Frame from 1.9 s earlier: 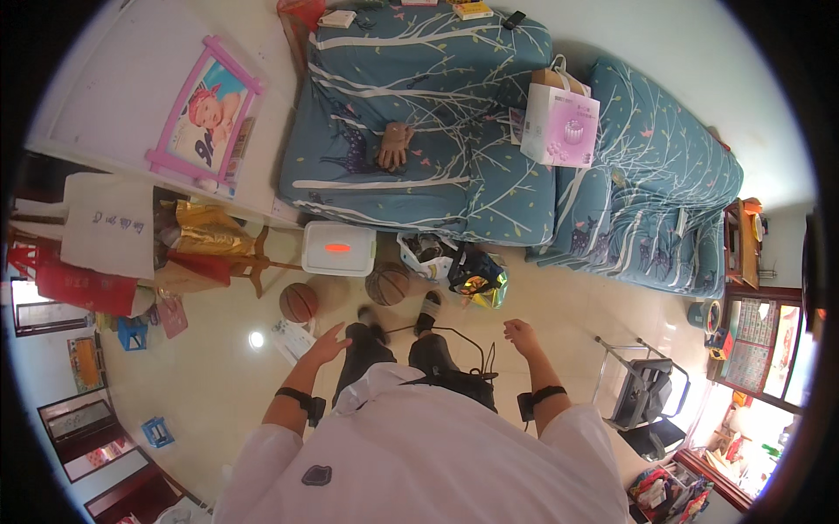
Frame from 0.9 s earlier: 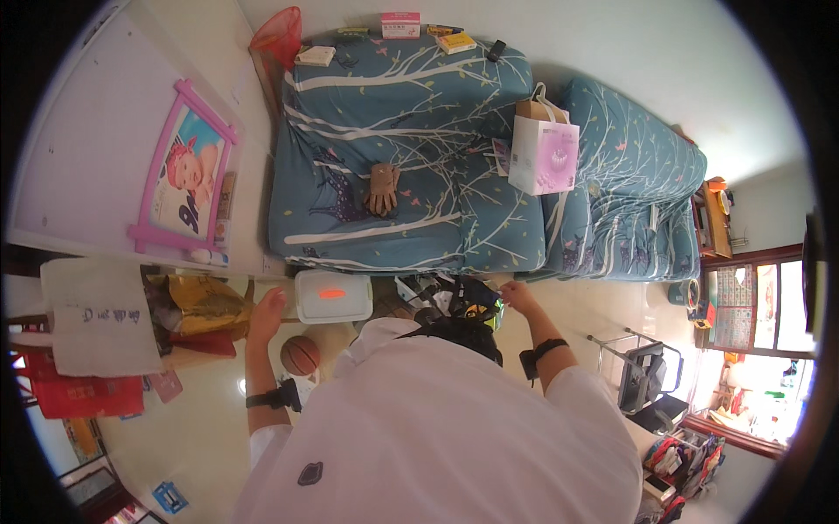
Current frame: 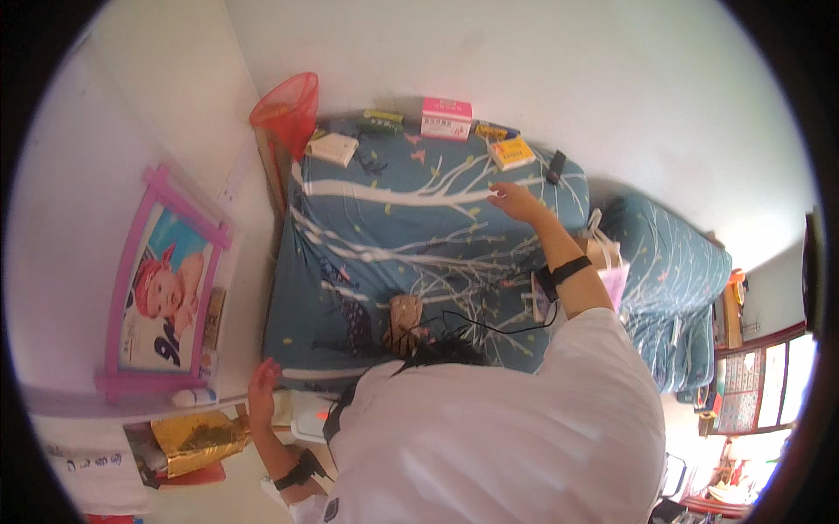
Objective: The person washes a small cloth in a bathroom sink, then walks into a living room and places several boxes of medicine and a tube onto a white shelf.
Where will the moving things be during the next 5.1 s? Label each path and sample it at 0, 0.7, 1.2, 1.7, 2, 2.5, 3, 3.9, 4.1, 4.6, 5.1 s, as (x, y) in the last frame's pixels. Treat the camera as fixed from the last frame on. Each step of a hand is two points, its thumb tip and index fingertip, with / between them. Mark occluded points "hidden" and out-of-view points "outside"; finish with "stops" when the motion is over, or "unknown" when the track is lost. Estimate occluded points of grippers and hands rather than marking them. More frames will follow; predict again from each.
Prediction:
left hand: (267, 370)/(269, 360) (294, 359)/(290, 353) (300, 368)/(295, 362) (300, 376)/(293, 368) unknown
right hand: (491, 196)/(495, 189) (464, 122)/(470, 104) (453, 109)/(454, 102) (452, 113)/(451, 107) (450, 112)/(449, 106) (447, 112)/(447, 110) (446, 122)/(445, 115) (423, 111)/(437, 112) (427, 110)/(442, 111) (428, 115)/(452, 106) (422, 116)/(447, 105)

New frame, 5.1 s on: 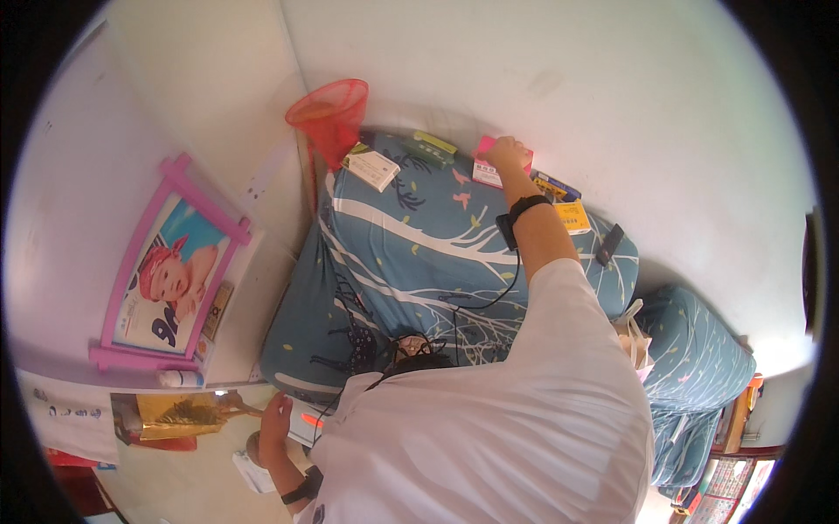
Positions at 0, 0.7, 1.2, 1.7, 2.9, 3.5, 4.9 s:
pink and white medicine box: (501, 164) (508, 165) (511, 167) (511, 168) (516, 166) (475, 162) hidden
left hand: (288, 401)/(283, 392) (290, 395)/(284, 385) (292, 394)/(287, 381) (294, 397)/(289, 387) (291, 375)/(286, 365) (286, 352)/(285, 336) unknown
right hand: (476, 154)/(506, 147) (494, 161)/(482, 151) (498, 165)/(490, 156) (497, 169)/(488, 160) (534, 183)/(545, 154) (490, 176)/(493, 143) (293, 210)/(285, 154)

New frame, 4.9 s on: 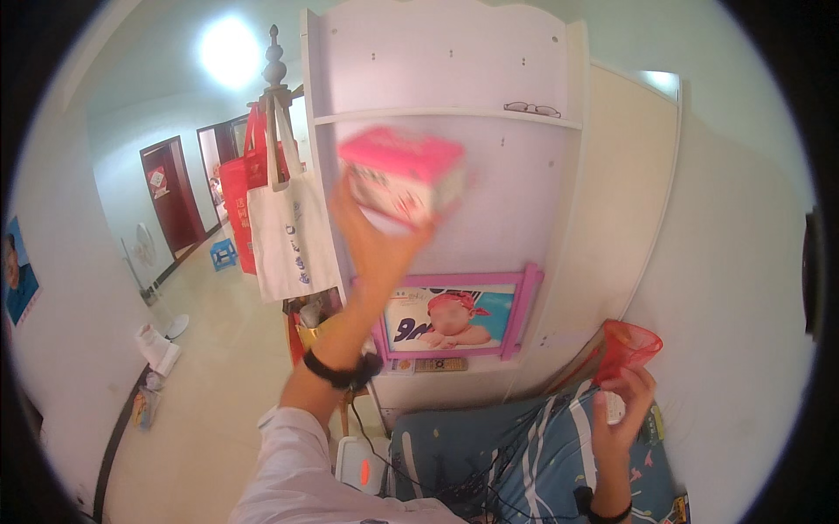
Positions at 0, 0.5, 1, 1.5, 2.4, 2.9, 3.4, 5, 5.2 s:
pink and white medicine box: (401, 174) (344, 84) (351, 87) stops
yellow medicine box: outside outside outside outside outside outside outside (533, 424) (527, 388)
left hand: (434, 217)/(349, 170) (377, 94)/(312, 82) (381, 99)/(323, 82) (395, 127)/(383, 94) (421, 167)/(406, 135) (458, 436)/(472, 415) (467, 440)/(480, 418) (482, 466)/(516, 380) (486, 443)/(514, 346)
right hand: (598, 398)/(625, 372) (670, 436)/(679, 428) (664, 446)/(672, 438) (659, 456)/(670, 446) (627, 492)/(642, 482) outside outside (536, 472)/(556, 381) (544, 473)/(574, 377)

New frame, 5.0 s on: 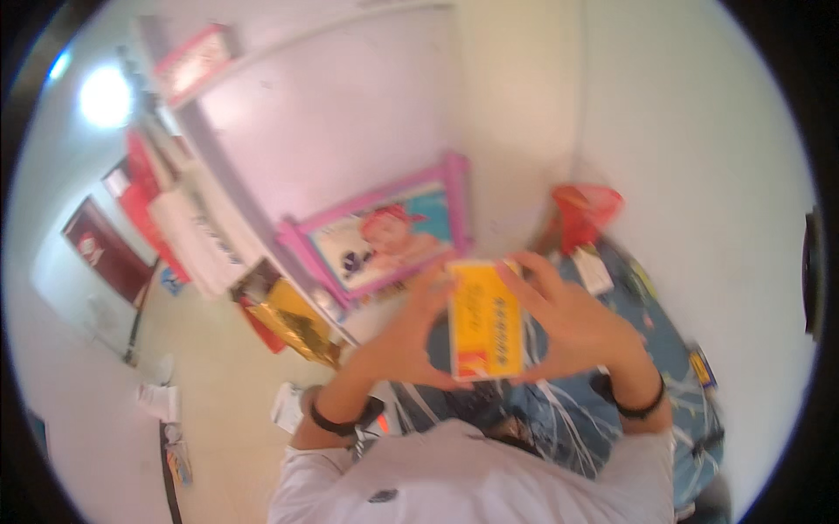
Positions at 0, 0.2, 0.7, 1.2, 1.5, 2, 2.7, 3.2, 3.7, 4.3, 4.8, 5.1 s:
yellow medicine box: (485, 321) (466, 281) (174, 17) (196, 37) (191, 38) hidden hidden hidden (192, 38) stops
slim blue and yellow box: (703, 365) (703, 365) (703, 365) (703, 365) (703, 365) (703, 365) (703, 365) (700, 369) (568, 263) (427, 262) (326, 169) (264, 30)
left hand: (462, 381)/(457, 275) (455, 355)/(437, 237) (211, 21)/(130, 37) (218, 24)/(161, 52) (214, 32)/(177, 39) (241, 41)/(216, 31) (414, 338)/(413, 340) (412, 348)/(413, 348) (501, 321)/(471, 273) (423, 294)/(406, 267) (315, 256)/(285, 231) (283, 324)/(253, 306)
right hand: (524, 372)/(502, 262) (532, 370)/(522, 251) (576, 362)/(585, 289) (627, 371)/(637, 334) (618, 373)/(626, 334) (634, 386)/(649, 354) (704, 400)/(716, 393) (709, 395)/(716, 385) (606, 297)/(611, 282) (474, 284)/(469, 262) (365, 198)/(339, 183) (293, 34)/(272, 29)

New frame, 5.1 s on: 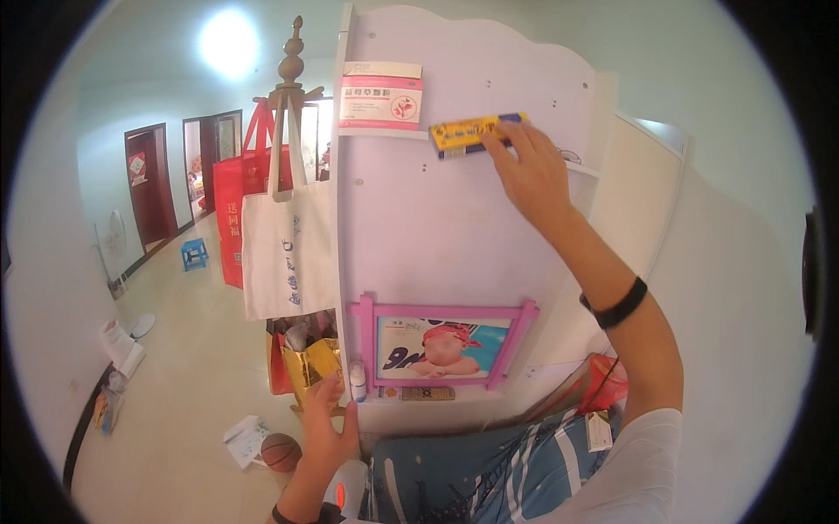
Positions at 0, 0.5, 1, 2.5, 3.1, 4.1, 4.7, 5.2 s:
slim blue and yellow box: (478, 134) (460, 133) stops
green medicine box: (639, 451) (639, 451) (639, 451) (645, 369) (494, 117) (460, 122) stops
left hand: (359, 400)/(341, 372) (330, 427)/(313, 402) (351, 421)/(332, 396) (371, 453)/(375, 440) (316, 447)/(320, 433) (304, 457)/(304, 442) (324, 453)/(327, 439) (345, 438)/(353, 425)
right hand: (506, 160)/(498, 147) (469, 144)/(464, 127) (464, 197)/(473, 165) (649, 383)/(642, 389) (516, 137)/(521, 125) (500, 137)/(516, 122) (508, 281)/(518, 267) (584, 454)/(606, 442)

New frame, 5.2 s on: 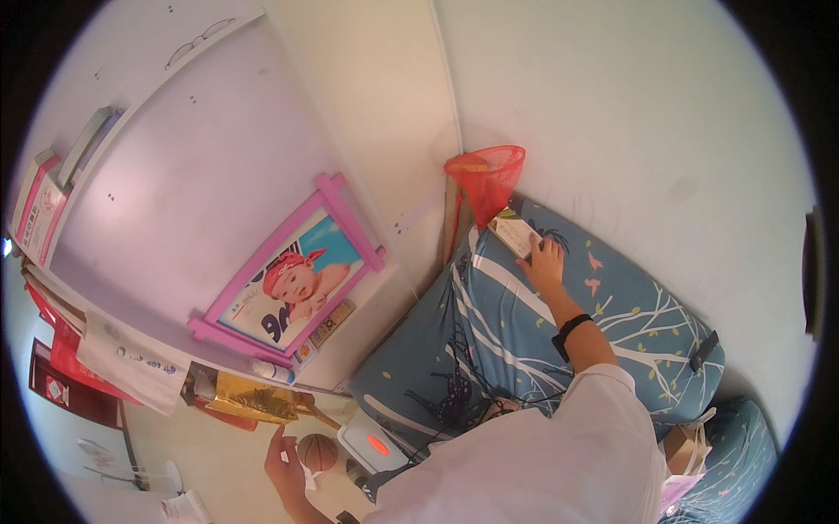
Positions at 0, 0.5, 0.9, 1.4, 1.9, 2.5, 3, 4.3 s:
slim blue and yellow box: (97, 144) (97, 144) (97, 144) (97, 144) (97, 144) (97, 143) (103, 131) (166, 50)
green medicine box: (83, 143) (83, 143) (83, 143) (83, 143) (83, 143) (83, 143) (97, 125) (104, 138)
white box with green end: (515, 233) (440, 263) (136, 150) (77, 130) (90, 116) (89, 114) (106, 97) (105, 117)
left hand: (287, 444)/(281, 428) (281, 405)/(278, 390) (270, 414)/(266, 394) (235, 468)/(225, 456) (246, 479)/(237, 468) (146, 384)/(138, 363) (84, 137)/(59, 104) (128, 135)/(112, 106)
right hand: (518, 260)/(533, 235) (466, 288)/(468, 254) (213, 161)/(213, 114) (100, 92)/(110, 76) (106, 99)/(134, 72) (114, 129)/(126, 96) (116, 127)/(119, 101) (220, 22)/outside

